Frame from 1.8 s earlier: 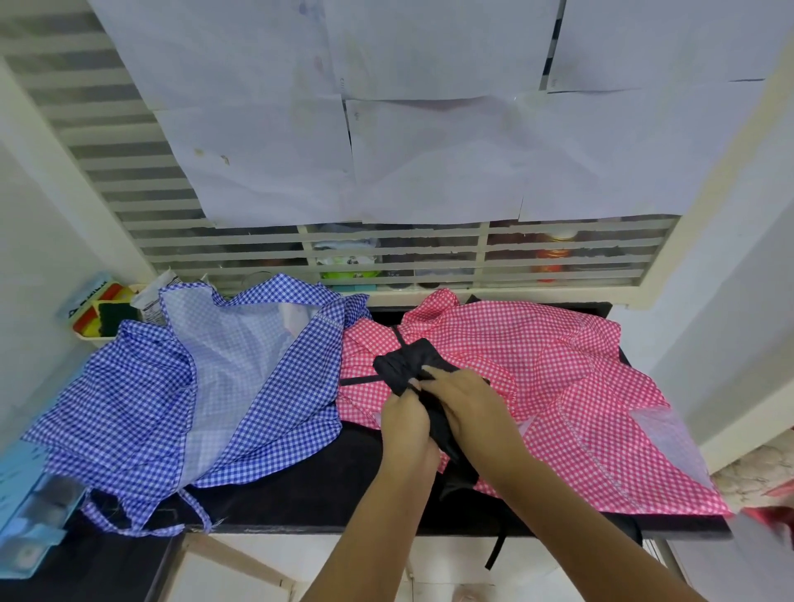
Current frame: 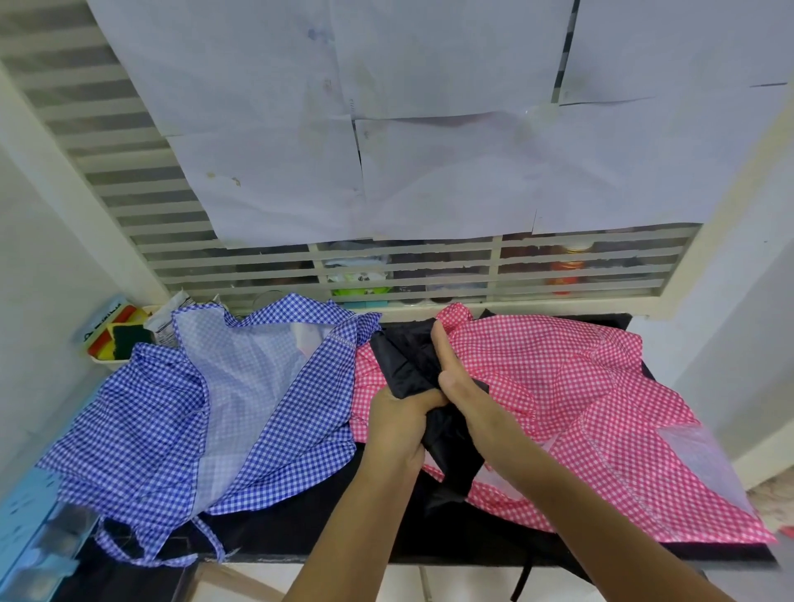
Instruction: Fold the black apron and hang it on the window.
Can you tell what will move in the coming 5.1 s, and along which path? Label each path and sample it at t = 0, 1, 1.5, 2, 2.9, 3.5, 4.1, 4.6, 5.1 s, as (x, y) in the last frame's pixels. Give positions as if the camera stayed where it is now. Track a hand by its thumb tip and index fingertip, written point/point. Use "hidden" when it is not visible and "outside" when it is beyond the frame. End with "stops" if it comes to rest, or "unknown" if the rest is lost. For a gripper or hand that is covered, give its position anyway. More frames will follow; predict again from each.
black apron: (424, 382) (464, 424) (471, 447) (446, 380) (427, 332) (406, 372) (403, 359) (435, 374) (459, 375)
left hand: (454, 396)/(450, 365) (457, 422)/(473, 411) (455, 400)/(485, 419) (447, 397)/(444, 360) (428, 335)/(431, 321) (403, 370)/(418, 356) (402, 358)/(393, 351) (433, 363)/(450, 364) (456, 393)/(465, 379)
right hand: (430, 370)/(430, 325) (468, 419)/(454, 409) (492, 421)/(477, 443) (461, 384)/(450, 361) (420, 408)/(429, 409) (513, 405)/(508, 399) (472, 392)/(506, 408) (467, 420)/(436, 388) (465, 388)/(448, 366)

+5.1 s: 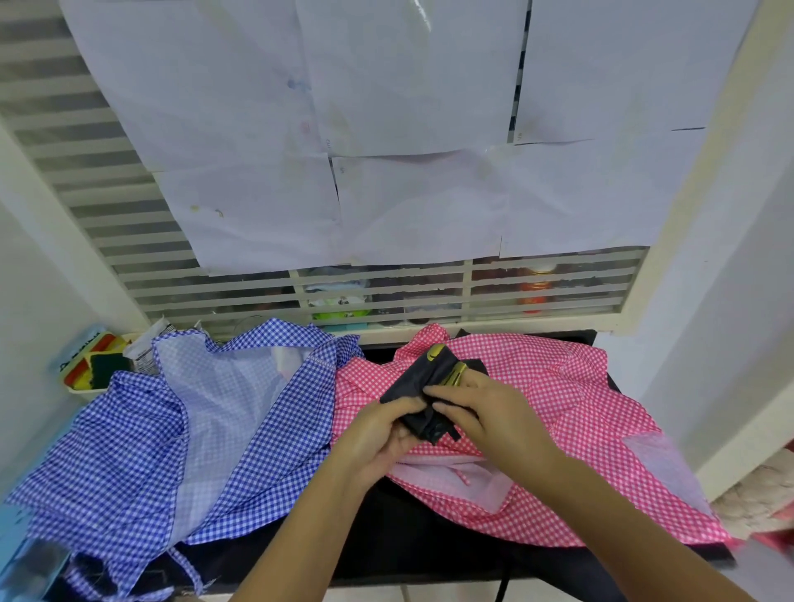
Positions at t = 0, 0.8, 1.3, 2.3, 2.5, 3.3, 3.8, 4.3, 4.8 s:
black apron: (429, 390) (355, 353) (380, 370) (386, 373) (406, 368) (436, 380) (435, 426) (404, 450) (392, 394)
left hand: (427, 407)/(436, 394) (343, 327)/(364, 330) (366, 344)/(375, 346) (373, 358)/(386, 362) (392, 363)/(401, 361) (416, 364)/(426, 356) (425, 406)/(426, 398) (401, 442)/(414, 415) (383, 401)/(382, 383)
right hand: (433, 402)/(418, 382) (451, 449)/(479, 468) (522, 378)/(490, 361) (504, 384)/(447, 382) (534, 390)/(483, 337) (523, 375)/(453, 377) (442, 335)/(431, 343) (442, 375)/(471, 385) (441, 358)/(412, 332)

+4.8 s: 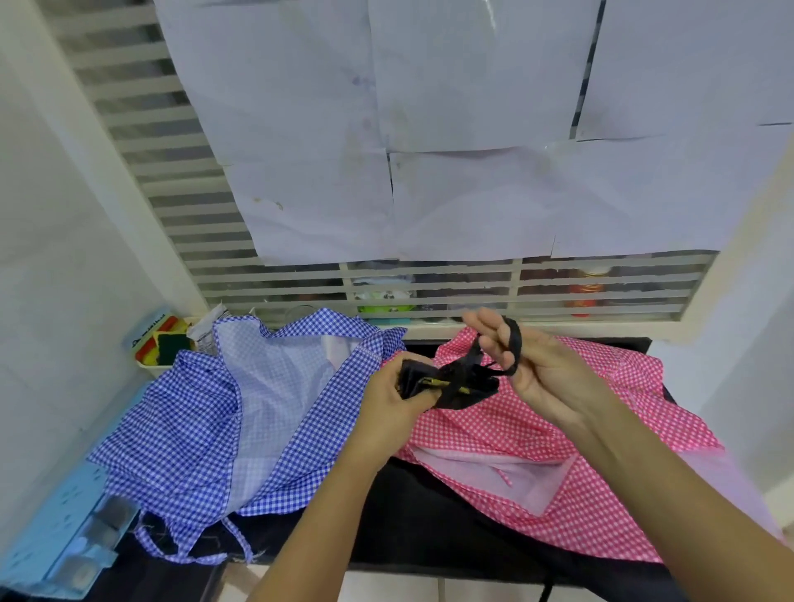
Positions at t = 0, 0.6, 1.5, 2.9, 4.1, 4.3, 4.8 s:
black apron: (452, 382) (442, 335) (470, 375) (479, 299) (356, 172) (326, 174) (127, 151)
left hand: (438, 390)/(438, 372) (428, 368)/(446, 344) (483, 363)/(488, 355) (480, 280)/(474, 287) (354, 169)/(341, 149) (312, 159)/(293, 130) (103, 130)/(73, 79)
right hand: (511, 346)/(475, 322) (483, 359)/(467, 358) (492, 361)/(485, 346) (487, 271)/(470, 264) (364, 145)/(371, 141) (307, 117)/(331, 111) (155, 147)/(104, 109)

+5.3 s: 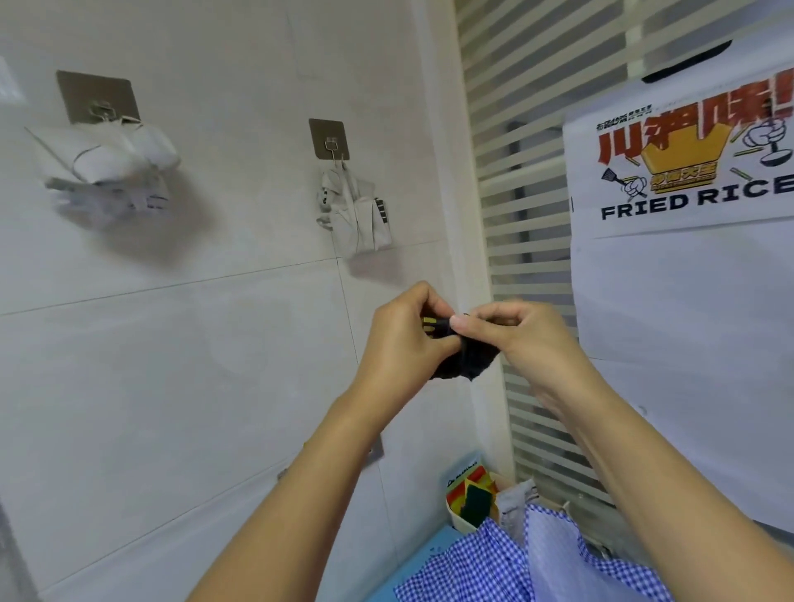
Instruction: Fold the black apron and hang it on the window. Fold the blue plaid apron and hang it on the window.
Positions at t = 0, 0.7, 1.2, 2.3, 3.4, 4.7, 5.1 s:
black apron: (464, 350) (525, 308) (586, 317) (743, 135) outside (718, 1) (718, 1)
left hand: (458, 336)/(449, 324) (530, 315)/(526, 290) (567, 327)/(584, 287) (745, 117)/(745, 118) outside (667, 39)/(624, 34) (762, 358)/(734, 362)
right hand: (450, 321)/(454, 327) (526, 303)/(557, 306) (571, 288)/(586, 300) (740, 85)/(735, 96) outside outside outside

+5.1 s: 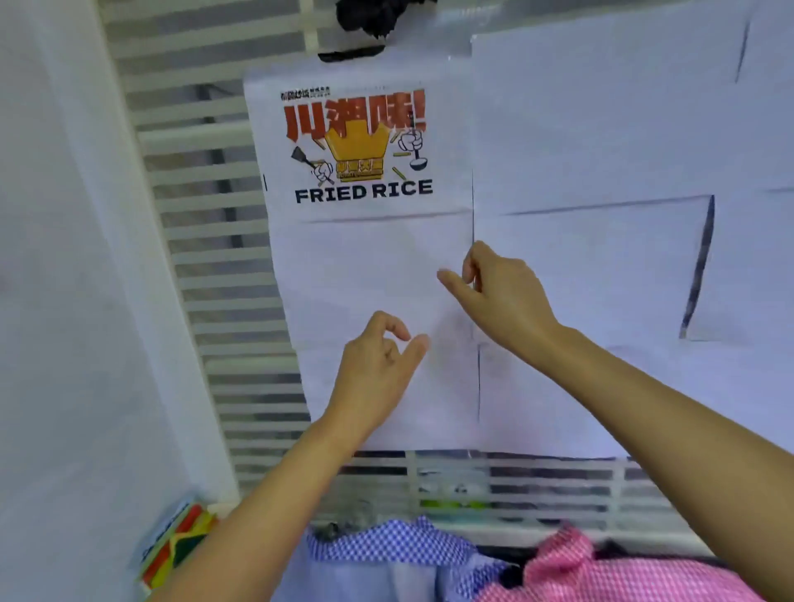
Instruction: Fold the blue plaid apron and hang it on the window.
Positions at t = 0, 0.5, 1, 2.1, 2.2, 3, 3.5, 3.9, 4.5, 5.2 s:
blue plaid apron: (391, 561) (391, 561) outside outside outside outside outside outside outside outside
left hand: (426, 334)/(409, 341) outside outside (394, 510)/(422, 541) (421, 494)/(448, 509) outside (350, 518)/(341, 484) outside outside outside
right hand: (443, 269)/(470, 280) outside/(437, 596) outside unknown

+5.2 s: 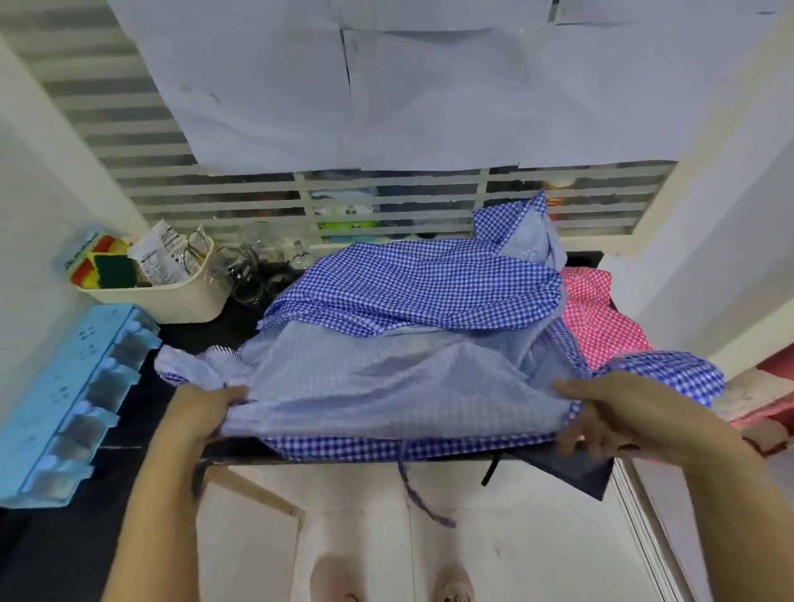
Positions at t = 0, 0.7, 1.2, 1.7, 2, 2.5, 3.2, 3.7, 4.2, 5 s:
blue plaid apron: (416, 341) (405, 345) (423, 348) (412, 354) (414, 352) (445, 349) (438, 394) (462, 374) (443, 379) (440, 362)
left hand: (241, 386)/(230, 395) (273, 346)/(306, 347) (263, 354)/(260, 358) (352, 411)/(319, 381) (380, 457)/(366, 401) (367, 446)/(360, 418) (395, 427)/(353, 392) (394, 380)/(357, 383) (363, 366)/(322, 373) (392, 257)/(390, 275)
right hand: (550, 392)/(569, 442) (518, 345)/(513, 352) (649, 366)/(643, 368) (551, 338)/(553, 335) (541, 357)/(550, 390) (623, 369)/(637, 354) (527, 389)/(578, 377) (618, 254)/(610, 258) (554, 346)/(566, 352) (571, 341)/(566, 343)

